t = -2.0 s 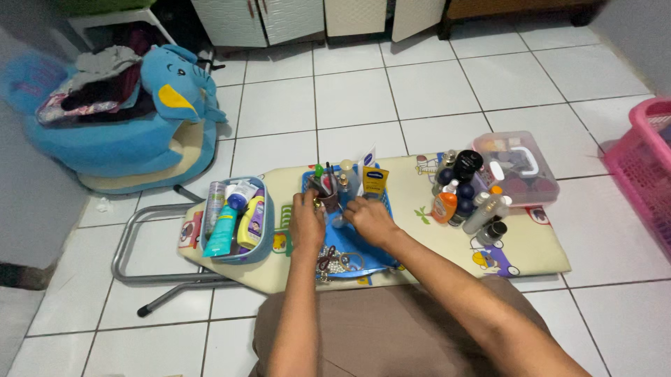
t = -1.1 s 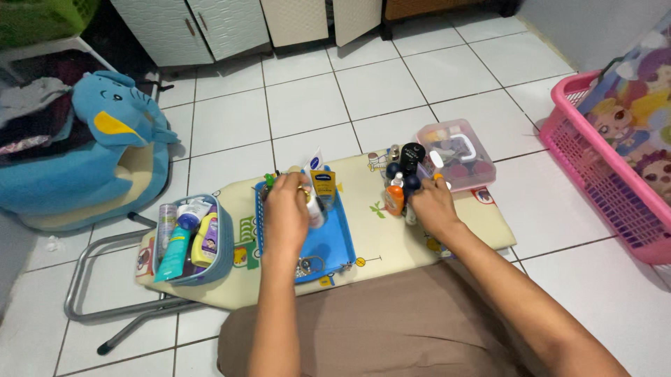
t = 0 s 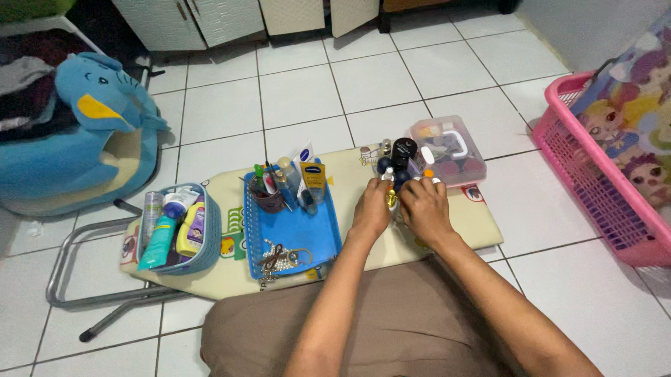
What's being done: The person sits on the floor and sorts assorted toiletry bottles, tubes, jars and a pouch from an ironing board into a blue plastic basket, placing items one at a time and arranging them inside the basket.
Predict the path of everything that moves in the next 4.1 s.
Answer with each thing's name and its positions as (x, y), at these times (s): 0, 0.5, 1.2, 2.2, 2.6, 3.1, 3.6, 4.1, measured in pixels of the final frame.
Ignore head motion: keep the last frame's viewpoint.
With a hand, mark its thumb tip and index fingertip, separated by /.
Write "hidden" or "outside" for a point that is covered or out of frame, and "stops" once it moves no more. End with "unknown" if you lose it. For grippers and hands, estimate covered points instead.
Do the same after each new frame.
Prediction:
brown cup of cosmetic pencils: (267, 195) (267, 195) (266, 193) (328, 155) (353, 142) (357, 154) (355, 161) (356, 161)
left hand: (385, 197)/(390, 181) (277, 203)/(275, 199) (267, 198)/(277, 211) (320, 147)/(323, 172) (346, 141)/(349, 158) (367, 168)/(352, 171) (349, 159)/(346, 174) (286, 182)/(283, 174)
right hand: (403, 205)/(402, 198) (303, 197)/(304, 190) (307, 211)/(309, 207) (346, 140)/(353, 138) (365, 137)/(370, 132) (377, 136)/(382, 130) (369, 126)/(371, 122) (304, 171)/(304, 165)

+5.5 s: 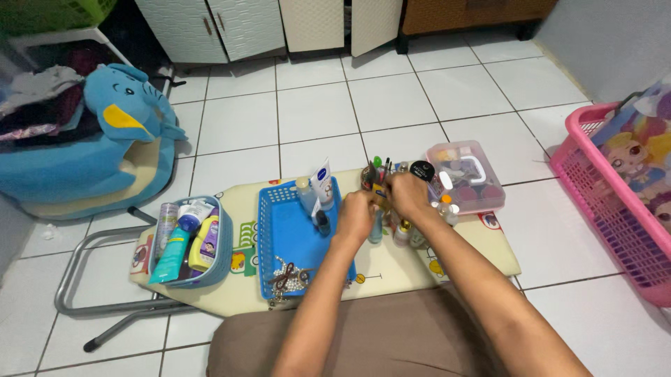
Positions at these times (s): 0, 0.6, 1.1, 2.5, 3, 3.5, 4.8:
white Nivea tube: (323, 184) (323, 184) (323, 184) (323, 184) (323, 184) (323, 184) (325, 199)
frosted bottle with beige cap: (307, 195) (307, 195) (307, 195) (307, 195) (307, 195) (307, 195) (294, 223)
small white and green tube: (420, 233) (420, 233) (420, 233) (405, 232) (429, 234) (422, 237) (422, 237)
slim blue bottle with metallic cap: (375, 226) (382, 220) (387, 215) stops
small clear bottle with black cap: (322, 222) (322, 222) (329, 221) (429, 241) (443, 244) (440, 245) hidden
left hand: (374, 207)/(381, 201) (382, 203)/(385, 204) (312, 209)/(314, 204) (385, 236)/(391, 224) (416, 248)/(421, 238) (406, 235)/(403, 231) (286, 219)/(283, 205)
right hand: (387, 189)/(388, 188) (387, 178)/(386, 174) (330, 222)/(323, 215) (430, 244)/(432, 234) (446, 249)/(444, 235) (445, 240)/(441, 228) (335, 181)/(326, 176)

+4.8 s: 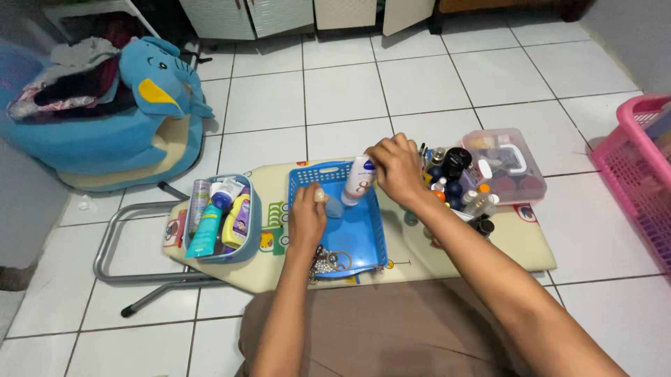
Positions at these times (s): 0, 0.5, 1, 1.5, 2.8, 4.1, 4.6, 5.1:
white Nivea tube: (359, 180) (447, 202) (444, 224) (424, 229) (430, 233) stops
frosted bottle with beige cap: (328, 203) (404, 207) (415, 218) (403, 217) stops
bunch of pearl necklaces and bangles: (329, 262) (329, 262) (329, 262) (329, 262) (337, 229) (530, 222) (527, 221) (505, 232)
left hand: (320, 198)/(318, 184) (409, 201)/(402, 184) (422, 208)/(417, 192) (360, 219)/(366, 201) (342, 217)/(342, 213) (547, 224)/(535, 217) (557, 217)/(526, 204) (525, 194)/(518, 188)
right hand: (375, 161)/(367, 156) (472, 171)/(466, 165) (466, 203)/(463, 197) (437, 221)/(436, 213) (384, 240)/(383, 238) (544, 215)/(532, 212) (549, 213)/(525, 209) (539, 190)/(529, 187)

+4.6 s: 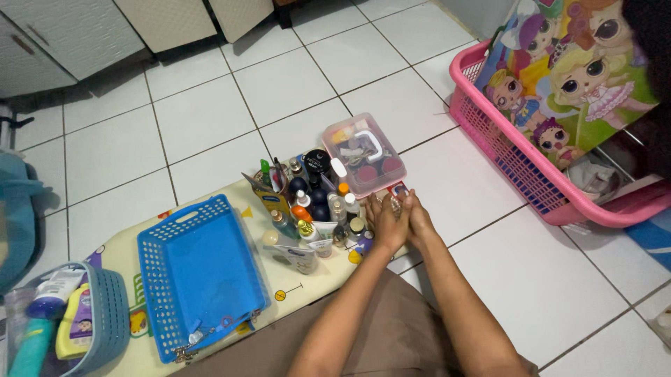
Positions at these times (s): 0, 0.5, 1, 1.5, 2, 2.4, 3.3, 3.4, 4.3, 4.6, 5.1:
bunch of pearl necklaces and bangles: (395, 207) (373, 229) stops
left hand: (411, 201)/(389, 193) (349, 205)/(347, 198) (155, 283)/(162, 283) (140, 306)/(146, 301) (145, 302)/(150, 296) (168, 299)/(168, 290) (197, 312)/(203, 303) (197, 315)/(202, 305) (190, 319)/(194, 312) (163, 323)/(168, 311) (150, 332)/(145, 315)
right hand: (413, 193)/(396, 193) (383, 184)/(375, 183) (178, 324)/(165, 320) (192, 341)/(180, 330) (202, 317)/(198, 307) (211, 314)/(210, 303) (211, 289)/(217, 289) (223, 303)/(224, 297) (212, 325)/(215, 317) (201, 337)/(203, 331) (197, 323)/(193, 330)

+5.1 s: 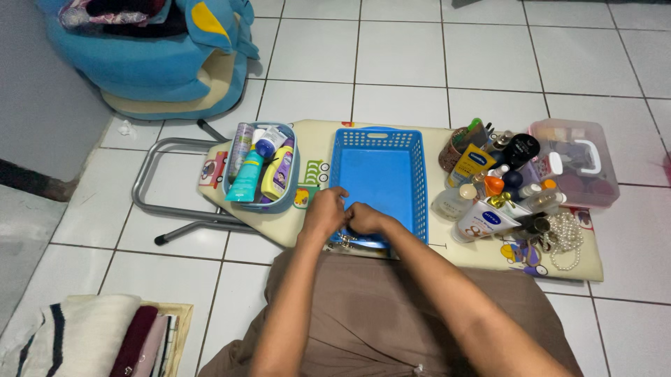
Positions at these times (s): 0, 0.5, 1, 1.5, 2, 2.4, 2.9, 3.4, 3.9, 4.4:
white Nivea tube: (483, 223) (483, 223) (489, 228) (484, 227) (403, 152) (397, 162) (406, 190) (409, 193) (483, 217) (487, 226)
frosted bottle with beige cap: (453, 202) (453, 202) (453, 202) (453, 202) (453, 202) (453, 202) (453, 202) (457, 199) (462, 196) (466, 194)
left hand: (346, 210)/(345, 195) (375, 195)/(380, 188) (469, 186)/(472, 180) (452, 193)/(455, 190) (381, 170)/(383, 164) (382, 184)/(377, 170) (401, 205)/(395, 180) (433, 209)/(393, 172) (504, 234)/(476, 186) (477, 218)/(481, 206)
right hand: (350, 224)/(344, 227) (402, 199)/(396, 194) (497, 231)/(506, 215) (503, 218)/(514, 210) (417, 135)/(421, 129) (412, 145)/(414, 143) (425, 179)/(428, 177) (426, 187)/(431, 186) (507, 210)/(518, 207) (509, 220)/(516, 217)

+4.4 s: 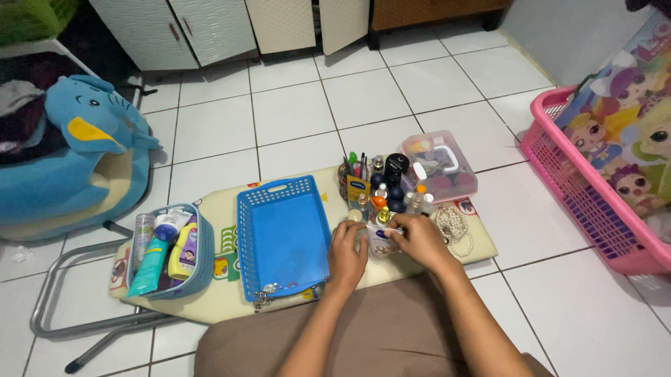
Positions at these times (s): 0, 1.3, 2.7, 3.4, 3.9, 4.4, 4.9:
brown cup of cosmetic pencils: (352, 176) (352, 171) (262, 215) stops
left hand: (364, 238)/(364, 226) (340, 175)/(336, 175) (262, 233)/(254, 222) (267, 235)/(249, 217) (284, 225)/(274, 220) (338, 207)/(330, 195) (341, 207)/(333, 195)
right hand: (386, 232)/(392, 227) (370, 163)/(366, 160) (268, 206)/(273, 211) (271, 203)/(273, 202) (290, 189)/(292, 192) (415, 167)/(422, 160) (385, 163)/(389, 159)

